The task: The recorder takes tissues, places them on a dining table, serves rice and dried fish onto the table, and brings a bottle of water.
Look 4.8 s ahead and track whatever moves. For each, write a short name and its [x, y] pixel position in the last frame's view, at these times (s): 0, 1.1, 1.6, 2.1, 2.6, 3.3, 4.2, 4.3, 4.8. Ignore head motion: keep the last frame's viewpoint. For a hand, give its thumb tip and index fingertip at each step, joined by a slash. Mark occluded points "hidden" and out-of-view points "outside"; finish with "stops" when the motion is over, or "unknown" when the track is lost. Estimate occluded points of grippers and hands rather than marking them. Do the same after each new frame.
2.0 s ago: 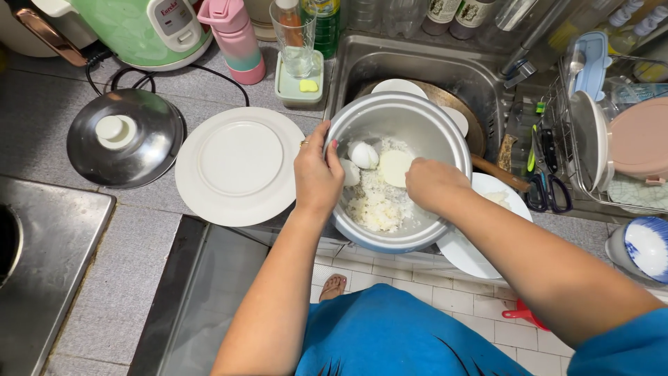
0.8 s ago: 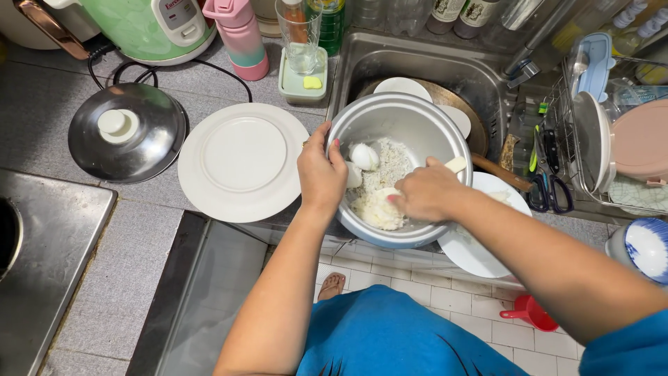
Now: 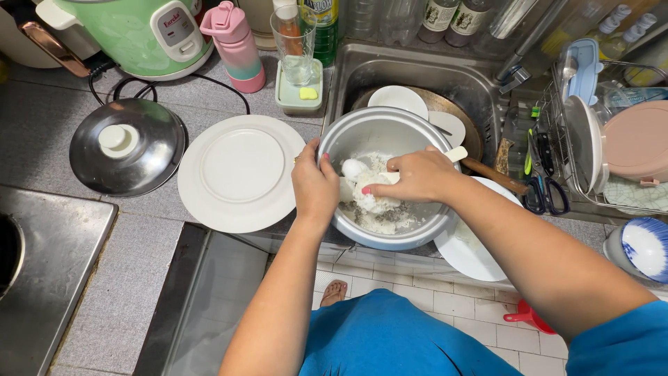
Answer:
silver rice cooker inner pot: [388, 179] [331, 197] [322, 188] [322, 188] [322, 188] [322, 188] [342, 179] [350, 177] [361, 176]
white plastic rice paddle: [397, 176] [470, 168] [489, 196] [488, 203] [473, 206] [484, 210] [460, 169] [413, 172] [344, 189]
left hand: [323, 155]/[317, 139] [267, 184]/[252, 164] [411, 181]/[408, 150] [462, 231]/[443, 201] [451, 220]/[445, 185] [437, 219]/[444, 211] [303, 152]/[302, 134] [296, 153]/[293, 132] [294, 153]/[295, 124]
right hand: [370, 198]/[394, 180] [453, 168]/[470, 177] [450, 191]/[479, 195] [455, 191]/[489, 205] [492, 201]/[487, 193] [507, 220]/[506, 193] [479, 180]/[463, 153] [432, 175]/[415, 155] [364, 192]/[337, 195]

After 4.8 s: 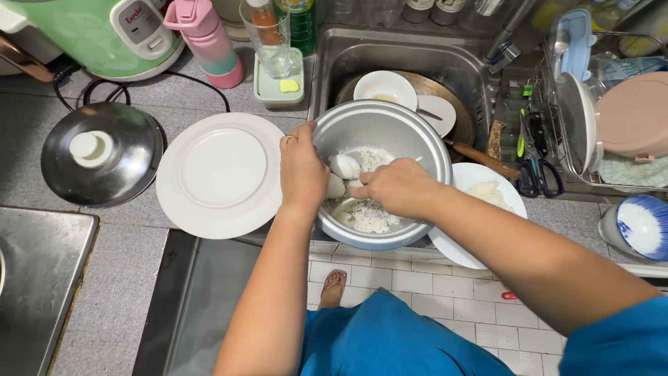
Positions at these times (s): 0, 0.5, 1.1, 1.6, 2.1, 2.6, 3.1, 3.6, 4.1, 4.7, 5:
silver rice cooker inner pot: [378, 174] [379, 175] [382, 177] [381, 175] [383, 178] [386, 179] [391, 177] [390, 180] [389, 178] [386, 177] [372, 174]
white plastic rice paddle: [360, 188] [386, 211] [402, 185] [383, 201] [370, 199] [380, 189] [366, 202] [381, 192] [375, 204] [383, 189] [444, 145]
left hand: [310, 153]/[311, 123] [316, 157]/[314, 122] [315, 155]/[318, 125] [318, 159]/[317, 124] [318, 159]/[320, 126] [318, 154]/[323, 126] [323, 149]/[328, 123] [324, 153]/[330, 126] [325, 154]/[328, 123] [319, 153]/[323, 125] [306, 149]/[308, 124]
right hand: [381, 191]/[353, 194] [395, 212]/[398, 211] [412, 180]/[410, 178] [401, 200]/[404, 197] [380, 206]/[377, 199] [396, 193]/[405, 193] [377, 207]/[378, 201] [388, 197]/[386, 187] [385, 206]/[380, 198] [390, 189]/[399, 195] [441, 152]/[434, 156]

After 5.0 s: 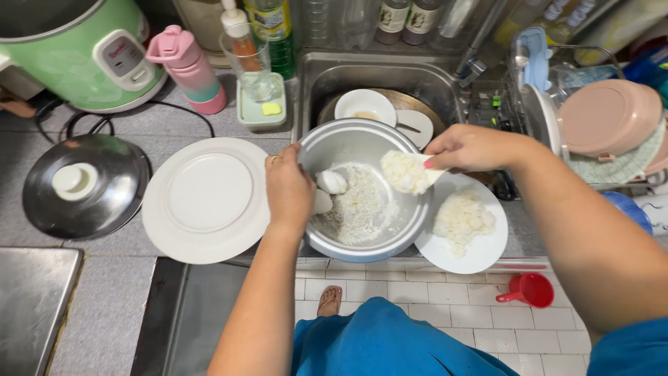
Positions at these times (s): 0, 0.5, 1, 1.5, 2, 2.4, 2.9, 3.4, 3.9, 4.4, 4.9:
silver rice cooker inner pot: [361, 190] [356, 186] [357, 184] [353, 185] [358, 187] [364, 178] [389, 156] [308, 95] outside outside outside
white plastic rice paddle: [421, 168] [515, 177] [493, 198] [507, 175] [388, 215] [353, 202] [353, 202] [353, 202] [353, 202] hidden hidden
left hand: [297, 168]/[298, 144] [291, 167]/[291, 143] [291, 167]/[291, 143] [285, 168]/[284, 144] [293, 169]/[286, 143] [294, 165]/[286, 143] [298, 147]/[291, 138] [173, 38]/[195, 43] outside outside outside
right hand: [427, 167]/[421, 171] [513, 179]/[522, 184] [485, 237]/[490, 197] [506, 226]/[509, 180] [413, 200]/[395, 197] [390, 164]/[378, 142] [452, 137]/[450, 138] [406, 65]/[385, 62] outside outside outside

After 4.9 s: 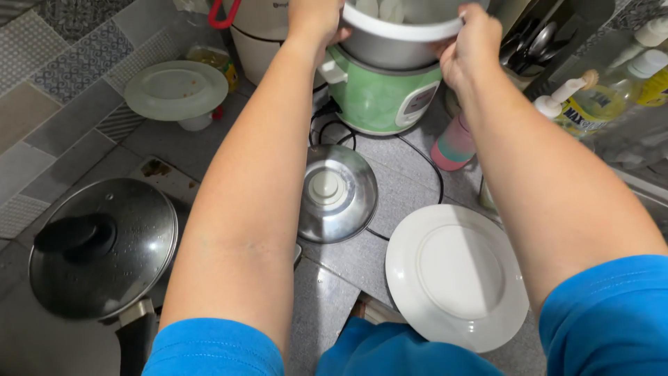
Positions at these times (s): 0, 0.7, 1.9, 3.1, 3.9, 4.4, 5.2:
silver rice cooker inner pot: [402, 25] [384, 42] hidden [414, 72] hidden hidden hidden
steel lid with white knob: [331, 192] [331, 192] [438, 4] [410, 18] hidden hidden hidden
left hand: [340, 6]/[339, 4] [325, 21]/[321, 31] unknown
right hand: outside/[453, 1] [430, 40]/[438, 72] outside [424, 5]/outside outside outside unknown

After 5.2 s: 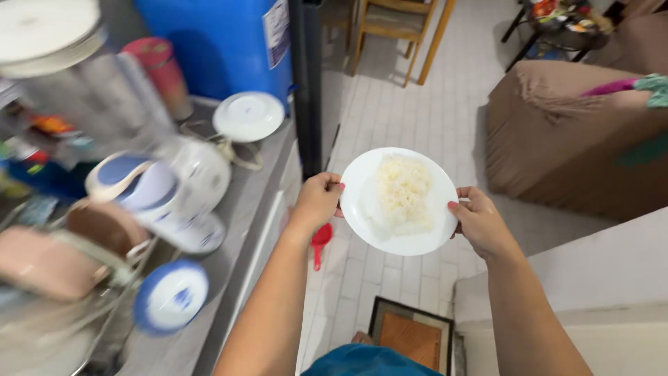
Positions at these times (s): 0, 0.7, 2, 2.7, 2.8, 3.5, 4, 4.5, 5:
white serving plate for rice: [400, 201] [465, 42] outside outside outside outside outside outside outside
left hand: [343, 182]/[346, 183] [420, 33]/[425, 33] outside outside outside outside outside outside outside
right hand: [449, 200]/[447, 195] [498, 55]/[498, 54] outside outside outside outside outside outside outside

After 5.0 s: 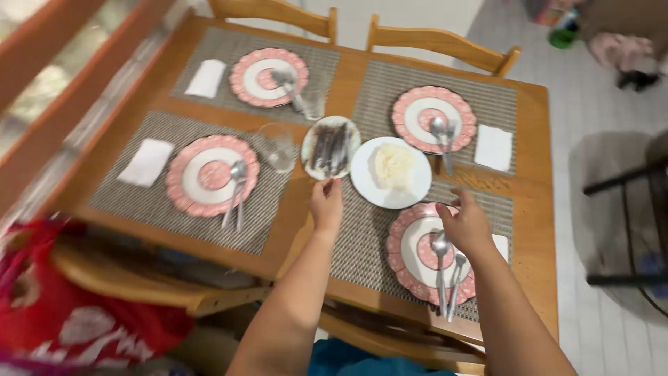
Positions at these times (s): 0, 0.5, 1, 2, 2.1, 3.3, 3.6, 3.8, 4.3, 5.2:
left hand: [337, 184]/[334, 184] [173, 339]/[183, 323] outside unknown
right hand: [441, 210]/[457, 194] [269, 264]/[266, 237] outside unknown

